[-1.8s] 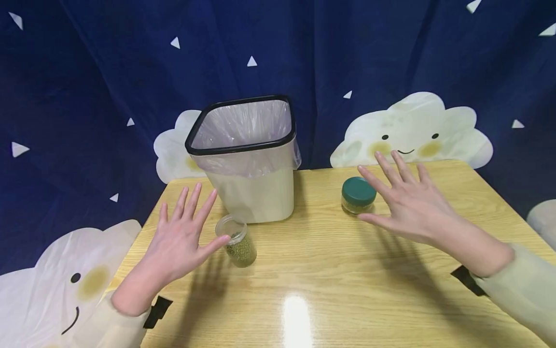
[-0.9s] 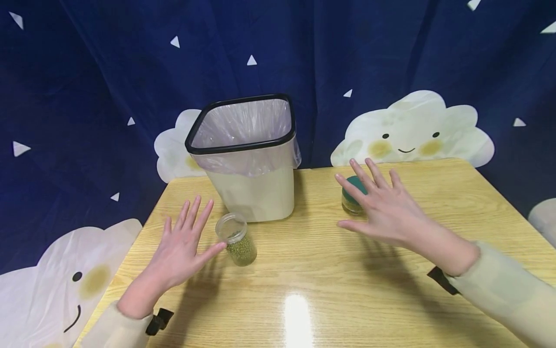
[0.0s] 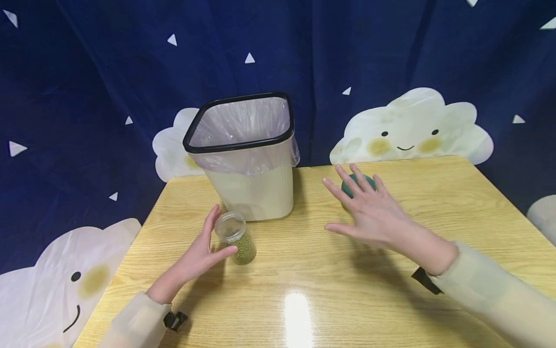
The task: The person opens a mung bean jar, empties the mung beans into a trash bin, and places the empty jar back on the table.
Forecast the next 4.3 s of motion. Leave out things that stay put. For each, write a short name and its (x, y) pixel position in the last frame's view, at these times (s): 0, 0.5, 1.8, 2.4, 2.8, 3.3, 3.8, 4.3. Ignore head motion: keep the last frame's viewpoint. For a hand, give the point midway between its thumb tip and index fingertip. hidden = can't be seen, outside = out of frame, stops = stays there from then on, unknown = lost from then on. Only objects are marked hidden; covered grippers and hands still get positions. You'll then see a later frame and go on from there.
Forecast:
clear jar of mung beans: (238, 244) (238, 243) (238, 243) (237, 240) (239, 236) (245, 232) (250, 230) (252, 227)
clear plastic jar lid: (230, 226) (230, 226) (234, 223) (240, 221) (247, 222) (259, 222) (267, 219) (272, 218)
left hand: (229, 225) (236, 226) (246, 234) (248, 234) (252, 234) (257, 232) (260, 228) (262, 228)

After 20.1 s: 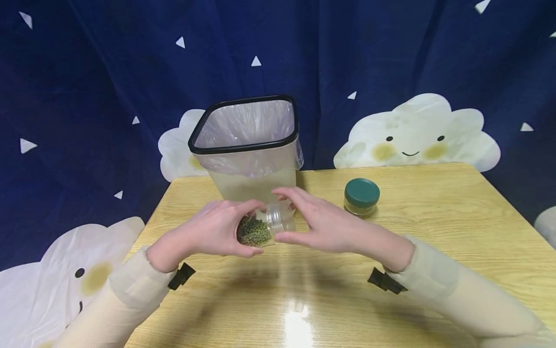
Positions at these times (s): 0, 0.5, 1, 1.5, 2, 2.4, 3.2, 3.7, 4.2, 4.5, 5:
clear jar of mung beans: (258, 228) (259, 229) (257, 226) (256, 225) (255, 225) (254, 225) (252, 225) (251, 224) (244, 216) (235, 204) (218, 176)
clear plastic jar lid: (281, 217) (282, 215) (282, 220) (284, 219) (299, 210) (308, 213) (318, 243) (320, 245) stops
left hand: (266, 231) (267, 232) (266, 230) (264, 229) (262, 229) (260, 228) (259, 229) (257, 228) (251, 219) (242, 207) (226, 180)
right hand: (275, 213) (277, 217) (278, 222) (282, 220) (294, 211) (305, 215) (316, 241) (319, 248) (313, 228) (314, 192) (304, 132)

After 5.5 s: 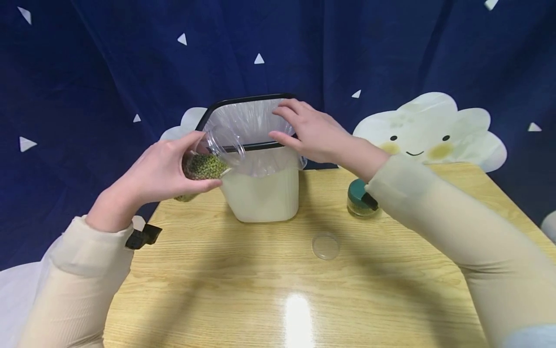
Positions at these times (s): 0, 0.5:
clear jar of mung beans: (211, 159) (197, 149)
left hand: (219, 165) (209, 154)

